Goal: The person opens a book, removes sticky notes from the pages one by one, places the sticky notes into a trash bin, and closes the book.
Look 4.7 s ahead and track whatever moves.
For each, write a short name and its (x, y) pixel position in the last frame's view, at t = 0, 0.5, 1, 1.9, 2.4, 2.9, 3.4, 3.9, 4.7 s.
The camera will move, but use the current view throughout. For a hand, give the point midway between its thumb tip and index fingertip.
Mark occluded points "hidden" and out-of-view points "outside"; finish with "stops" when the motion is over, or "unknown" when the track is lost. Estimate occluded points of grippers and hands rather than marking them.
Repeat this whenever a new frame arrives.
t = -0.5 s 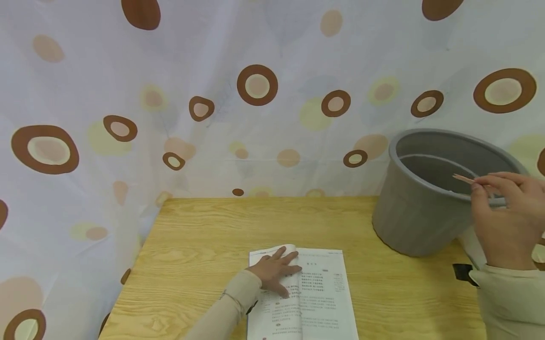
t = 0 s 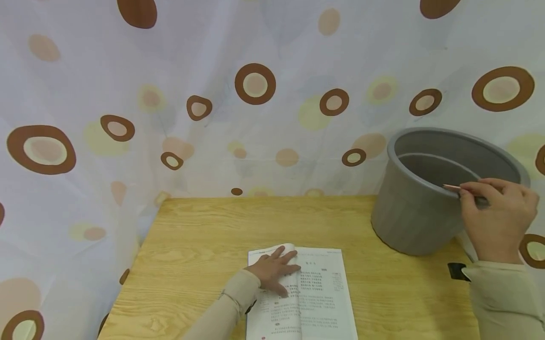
poetry book with blue and white cover: (304, 295) (304, 295) (304, 295) (303, 295) (306, 296) (310, 296) (310, 294) (308, 293) (319, 291)
right hand: (466, 186) (462, 187) (472, 184) (428, 227) (434, 235) (443, 243) (444, 258) (426, 270) (412, 284)

